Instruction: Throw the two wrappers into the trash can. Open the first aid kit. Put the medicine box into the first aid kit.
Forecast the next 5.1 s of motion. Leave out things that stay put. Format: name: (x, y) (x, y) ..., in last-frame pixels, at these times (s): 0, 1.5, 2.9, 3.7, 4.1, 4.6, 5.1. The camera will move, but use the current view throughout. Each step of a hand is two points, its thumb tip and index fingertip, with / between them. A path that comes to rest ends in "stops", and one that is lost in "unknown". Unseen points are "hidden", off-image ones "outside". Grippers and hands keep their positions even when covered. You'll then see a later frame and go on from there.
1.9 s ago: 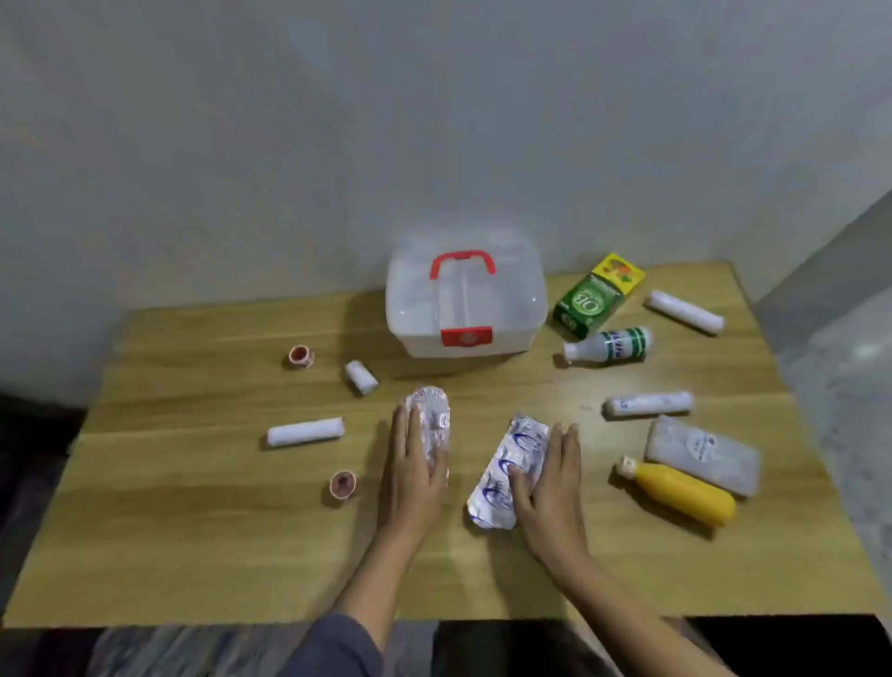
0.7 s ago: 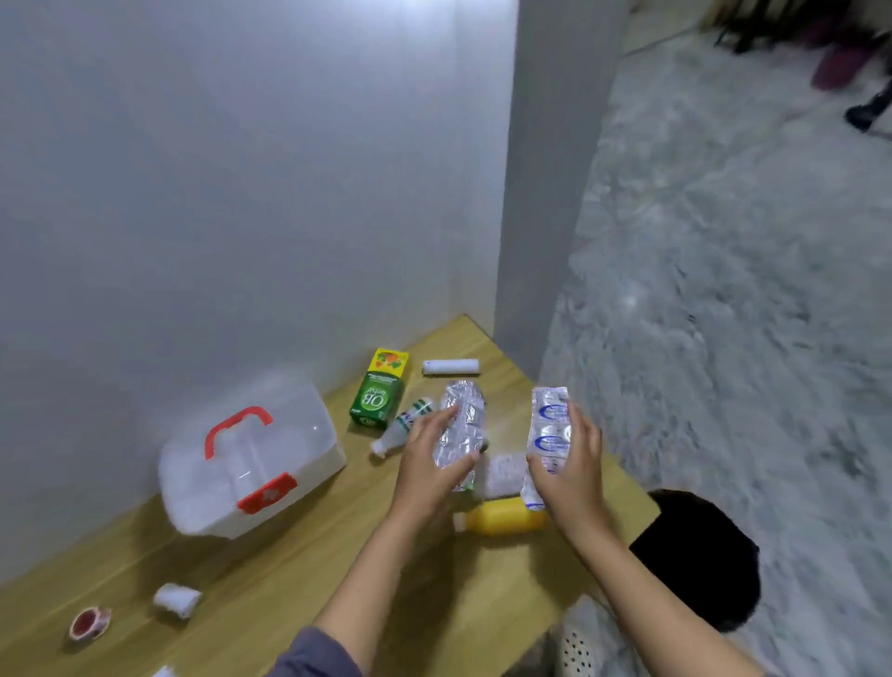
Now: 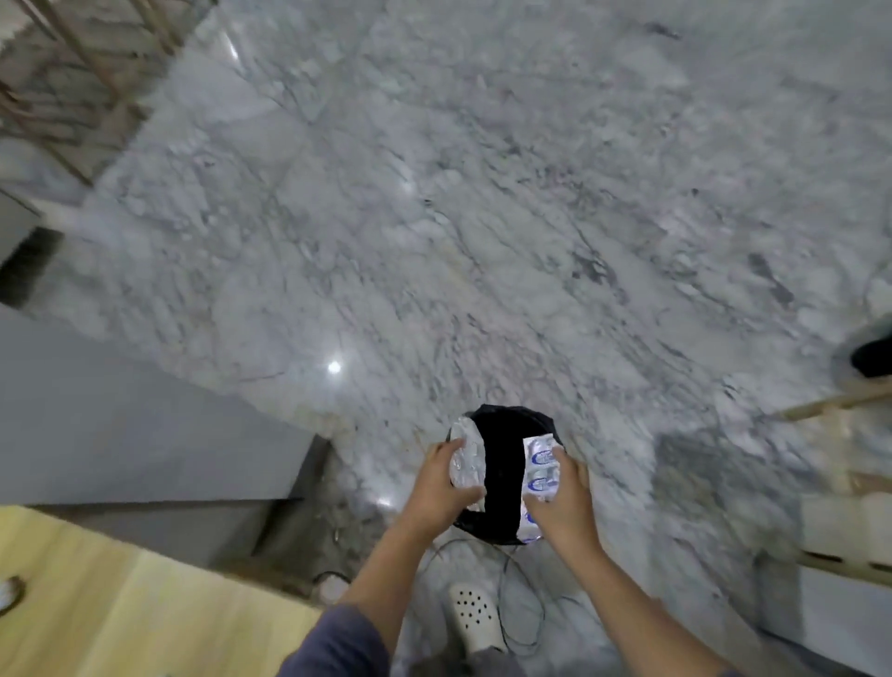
left hand: (481, 490)/(463, 440) outside outside outside outside outside outside
right hand: (529, 502)/(549, 452) outside outside unknown

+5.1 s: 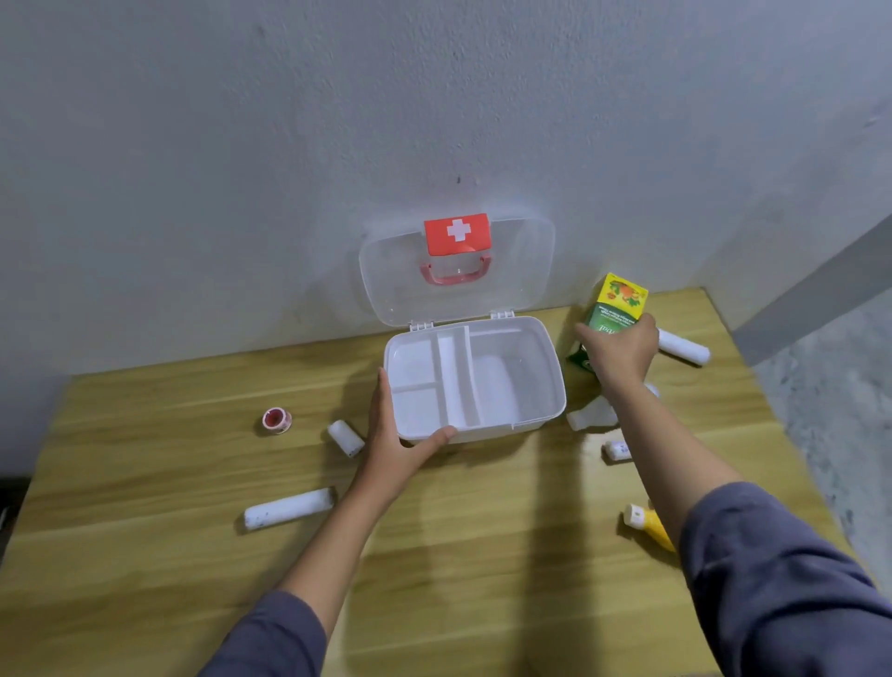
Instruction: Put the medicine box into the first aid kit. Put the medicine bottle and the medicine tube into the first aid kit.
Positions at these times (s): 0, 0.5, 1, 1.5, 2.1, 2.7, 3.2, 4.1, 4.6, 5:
green and yellow medicine box: (610, 317) (536, 360) (500, 354) (501, 360) (485, 378) (497, 385) stops
clear plastic case: (707, 495) (707, 495) (707, 495) (707, 495) (707, 495) (707, 495) (694, 489) (547, 387) (494, 370) (496, 334)
right hand: (576, 325)/(618, 321) (539, 398)/(550, 329) (509, 372)/(508, 315) (517, 382)/(526, 321) (495, 376)/(497, 359) (647, 452)/(659, 421) (663, 491)/(684, 451) (528, 413)/(536, 345) (497, 392)/(487, 336) (496, 357)/(493, 297)

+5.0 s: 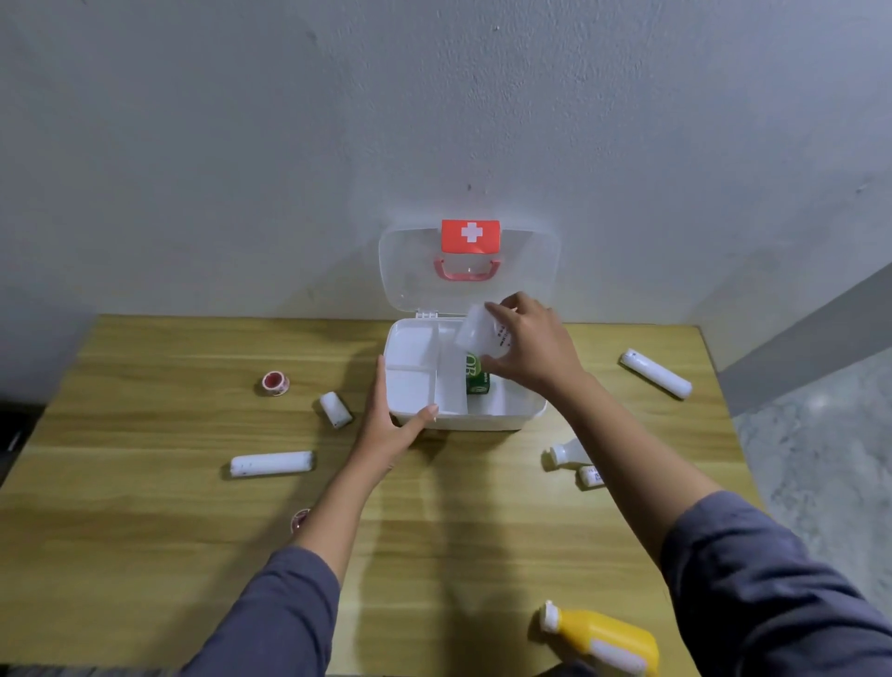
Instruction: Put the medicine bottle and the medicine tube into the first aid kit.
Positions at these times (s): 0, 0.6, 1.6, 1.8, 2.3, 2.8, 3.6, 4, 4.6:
clear plastic case: (484, 332) (486, 367) (485, 353) (485, 352) (486, 351) (484, 353) hidden hidden hidden
white bottle with green label: (571, 452) (571, 452) (571, 452) (571, 452) (571, 452) (571, 452) (594, 452) (609, 389) (496, 366)
right hand: (482, 354)/(488, 300) (475, 389)/(470, 332) (477, 377)/(489, 335) (477, 375)/(490, 341) (477, 371)/(489, 341) (471, 368)/(479, 343) (561, 469)/(559, 434) (591, 387)/(594, 374) (482, 357)/(492, 354)

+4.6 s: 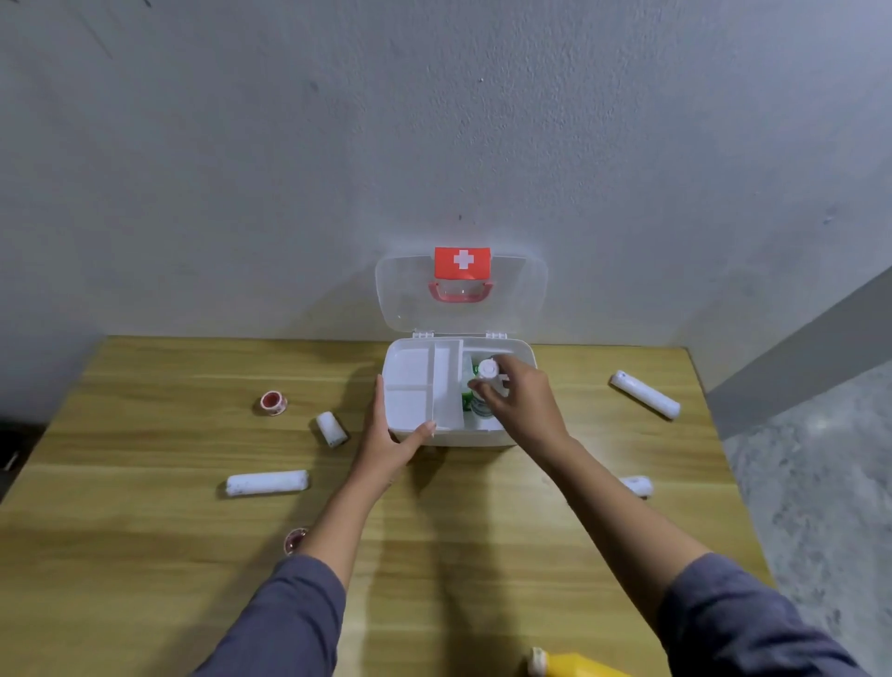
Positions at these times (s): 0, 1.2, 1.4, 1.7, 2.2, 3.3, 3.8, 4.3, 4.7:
white bottle with green label: (485, 387) (475, 403) stops
yellow bottle: (574, 667) (574, 667) (574, 667) (574, 667) outside (508, 409) stops
long white wrapped roll: (645, 395) (645, 395) (645, 395) (645, 395) (645, 395) (645, 395) (645, 395) (647, 392) (596, 400)
long white wrapped roll: (633, 487) (633, 487) (633, 487) (633, 487) (633, 487) (633, 487) (633, 487) (625, 421) (601, 415)
right hand: (472, 377)/(482, 374) (467, 403)/(474, 385) (472, 410)/(479, 382) (522, 486)/(539, 458) (523, 676)/(542, 648) (500, 407)/(507, 399) (564, 470)/(585, 432) (600, 419)/(632, 389) (584, 412)/(601, 403)

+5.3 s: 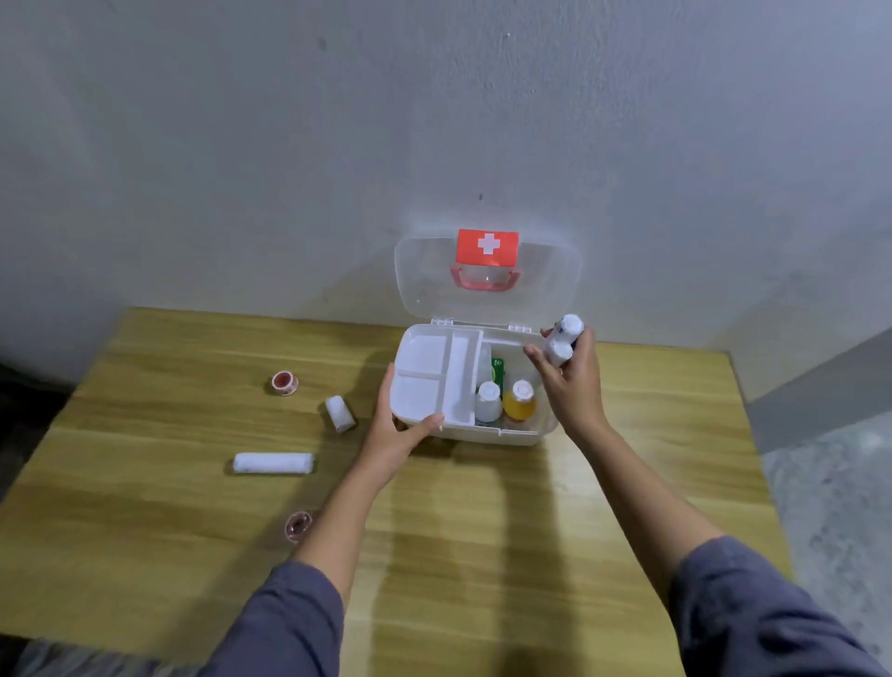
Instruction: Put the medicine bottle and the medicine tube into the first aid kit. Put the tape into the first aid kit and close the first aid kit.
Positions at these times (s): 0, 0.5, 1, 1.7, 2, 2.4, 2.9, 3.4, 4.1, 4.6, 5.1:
long white wrapped roll: (566, 331) (542, 353) (509, 358) stops
long white gauze roll: (273, 462) (273, 462) (273, 462) (331, 432) (353, 415) (406, 378) (440, 382) (470, 364) (457, 373) stops
short white gauze roll: (339, 413) (339, 413) (339, 413) (351, 412) (364, 404) hidden hidden hidden (417, 403) stops
red and white tape roll: (284, 382) (284, 382) (284, 382) (284, 382) (284, 382) (284, 382) (284, 382) (284, 382) (284, 382) (284, 382) (305, 342)
red and white tape roll: (298, 526) (298, 526) (298, 526) (298, 526) (298, 526) (298, 526) (298, 526) (298, 526) (302, 526) (288, 435) (312, 356)
left hand: (443, 416)/(395, 363) (443, 414)/(395, 362) (437, 412)/(392, 361) (349, 444)/(349, 392) (360, 434)/(361, 399) (415, 380)/(407, 342) (449, 380)/(437, 344) (478, 362)/(462, 332) (328, 514)/(289, 488) (302, 428)/(271, 411) (322, 357)/(302, 333)
right hand: (526, 344)/(552, 332) (541, 356)/(550, 334) (554, 375)/(561, 350) (558, 374)/(562, 355) (558, 374)/(562, 357) (556, 373)/(557, 354) (557, 372)/(553, 352) (558, 370)/(549, 353) (558, 370)/(548, 353) stops

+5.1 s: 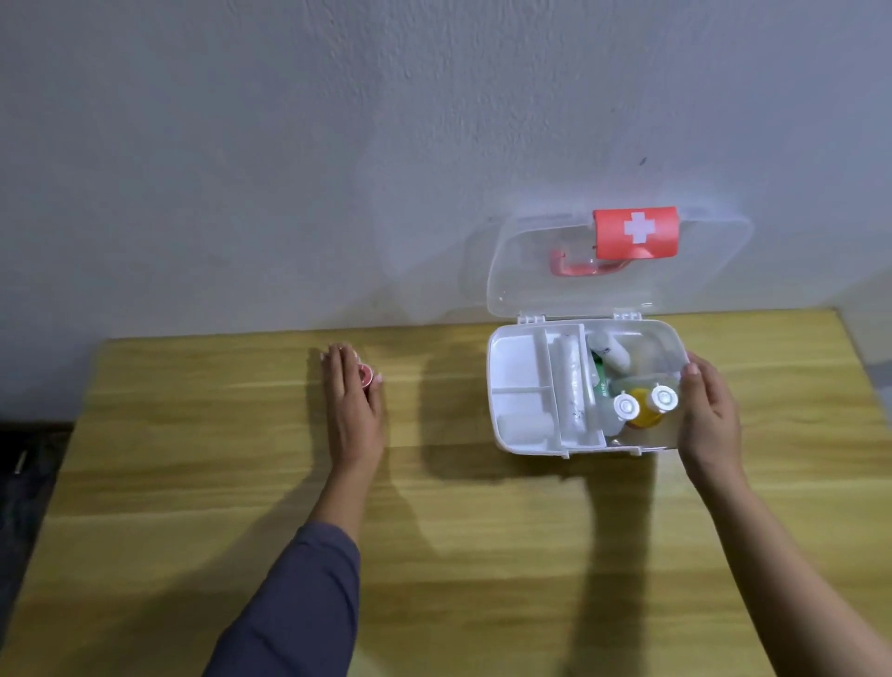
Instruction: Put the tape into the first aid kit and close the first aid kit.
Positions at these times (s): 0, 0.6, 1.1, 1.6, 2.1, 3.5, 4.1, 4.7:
first aid kit: (587, 385) (584, 385) (587, 386) (588, 387) (589, 385) (588, 387) (587, 387) (615, 396)
red and white tape roll: (351, 359) (380, 379) (545, 341) (546, 344) (551, 343) (537, 346) stops
red and white tape roll: (364, 375) (378, 396) (543, 365) (541, 368) (540, 368) hidden (520, 379) (520, 379)
left hand: (376, 375)/(344, 348) (382, 382)/(379, 365) (551, 358)/(553, 327) (538, 364)/(539, 333) (544, 359)/(540, 330) (551, 348)/(538, 328) (534, 396)/(476, 354) (575, 450)/(521, 374)
right hand: (687, 369)/(669, 352) (686, 366)/(669, 350) (690, 367)/(670, 349) (689, 367)/(670, 349) (688, 366)/(669, 349) (688, 366)/(668, 351) (691, 362)/(674, 341) (624, 276)/(623, 227)

